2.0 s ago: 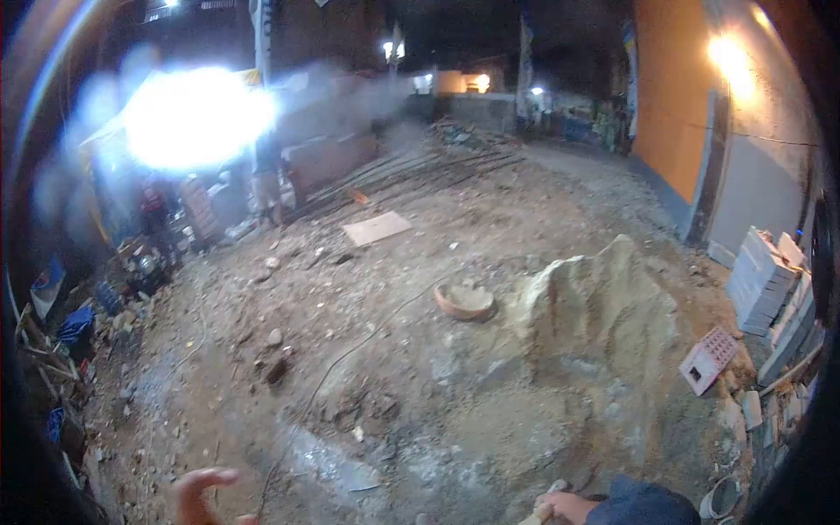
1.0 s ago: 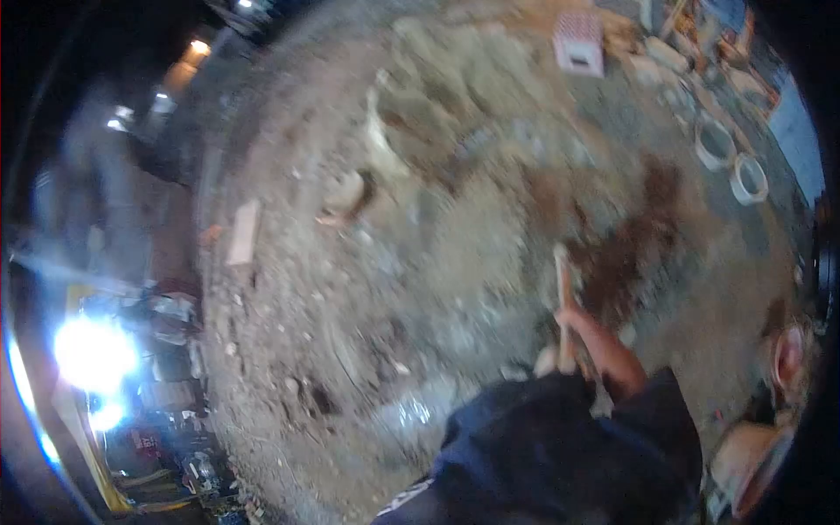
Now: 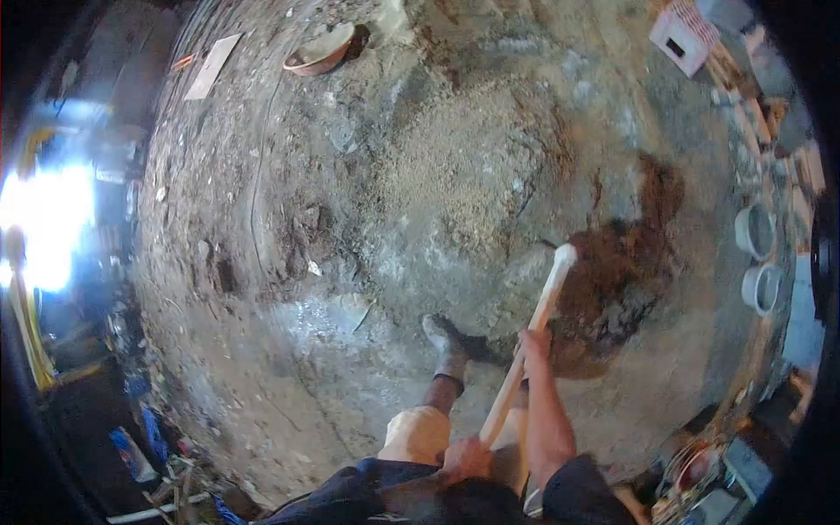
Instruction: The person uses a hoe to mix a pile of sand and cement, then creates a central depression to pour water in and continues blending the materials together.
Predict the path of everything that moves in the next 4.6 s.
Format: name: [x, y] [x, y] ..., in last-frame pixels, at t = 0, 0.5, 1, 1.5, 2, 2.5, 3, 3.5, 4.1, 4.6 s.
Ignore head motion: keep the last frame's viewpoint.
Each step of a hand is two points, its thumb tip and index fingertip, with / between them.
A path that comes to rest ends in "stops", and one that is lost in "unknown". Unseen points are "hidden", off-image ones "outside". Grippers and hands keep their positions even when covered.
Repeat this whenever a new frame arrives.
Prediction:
wooden-handled hoe: [538, 322] [600, 256] [520, 255] [565, 279] [556, 248] [586, 314] [480, 308] [523, 287] [560, 242] [439, 255]
left hand: [491, 453]/[479, 443] [522, 410]/[519, 391] [535, 377]/[524, 372] [582, 408]/[570, 403] [591, 354]/[583, 354] [539, 429]/[528, 422] [453, 426]/[442, 420] [502, 393]/[495, 391] [482, 353]/[476, 344] [417, 378]/[410, 373]
right hand: [520, 329]/[522, 335] [574, 269]/[579, 270] [513, 259]/[522, 259] [555, 304]/[563, 300] [550, 256]/[558, 252] [569, 320]/[576, 319] [466, 319]/[469, 325] [517, 284]/[518, 293] [543, 247]/[542, 252] [425, 270]/[428, 273]

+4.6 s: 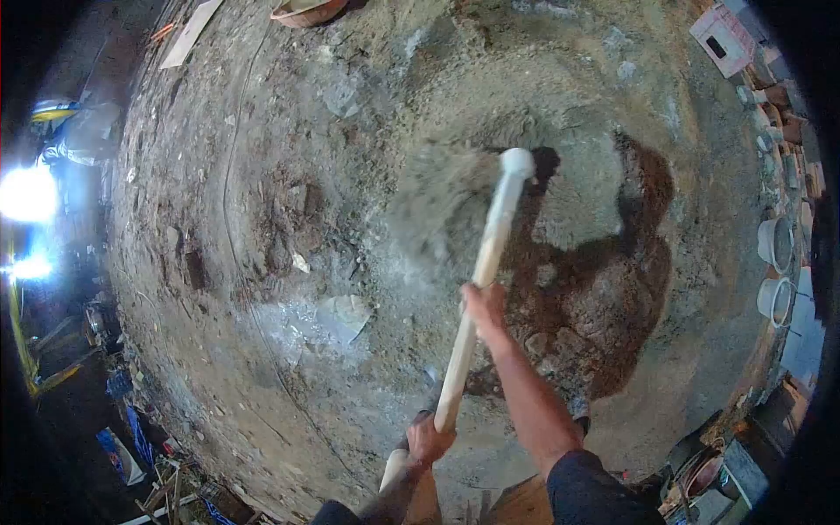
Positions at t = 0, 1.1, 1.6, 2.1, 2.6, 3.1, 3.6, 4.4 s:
wooden-handled hoe: [487, 262] [572, 166] [650, 306] [617, 349] [602, 321] [530, 386] [510, 250] [608, 240]
left hand: [454, 427]/[442, 418] [586, 331]/[576, 326] [620, 442]/[609, 435] [571, 460]/[563, 457] [528, 443]/[520, 444] [471, 510]/[460, 511] [470, 377]/[463, 379] [595, 369]/[588, 369]
right hand: [469, 284]/[471, 288] [554, 168]/[566, 164] [637, 314]/[640, 312] [610, 339]/[608, 345] [585, 322]/[581, 327] [506, 409]/[507, 409] [497, 249]/[496, 259] [591, 249]/[591, 254]

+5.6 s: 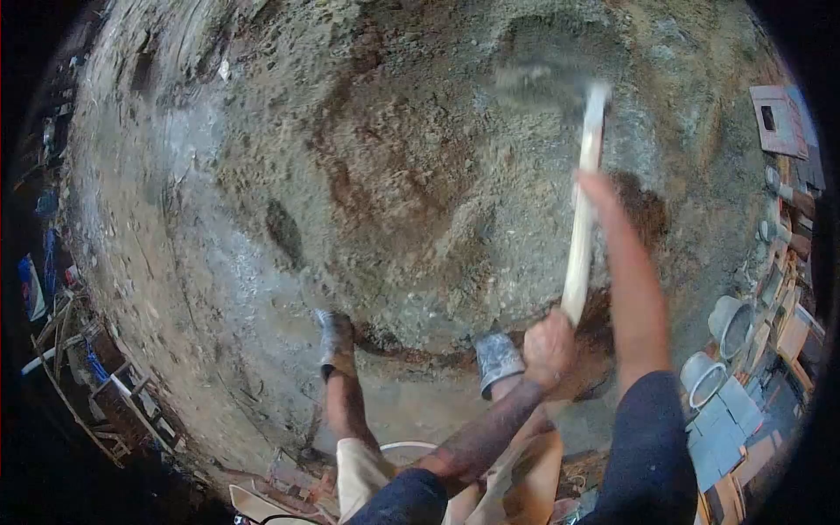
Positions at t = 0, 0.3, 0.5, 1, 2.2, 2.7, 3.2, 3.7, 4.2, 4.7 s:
wooden-handled hoe: [587, 186] [533, 347] [474, 332] [394, 321] [589, 104] [521, 359] [364, 313] [348, 132] [396, 326] [388, 359]
left hand: [559, 322]/[552, 322] [429, 457]/[422, 455] [352, 436]/[344, 433] [352, 460]/[346, 458] [578, 243]/[568, 234] [417, 444]/[410, 442] [237, 391]/[235, 385] [268, 300]/[262, 296] [277, 426]/[270, 418] [281, 444]/[274, 428]
right hand: [572, 169]/[573, 177] [520, 336]/[518, 339] [455, 316]/[457, 316] [373, 327]/[389, 325] [578, 99]/[589, 93] [505, 354]/[530, 353] [348, 304]/[370, 309] [338, 149]/[348, 160] [367, 327]/[383, 326] [354, 354]/[365, 357]

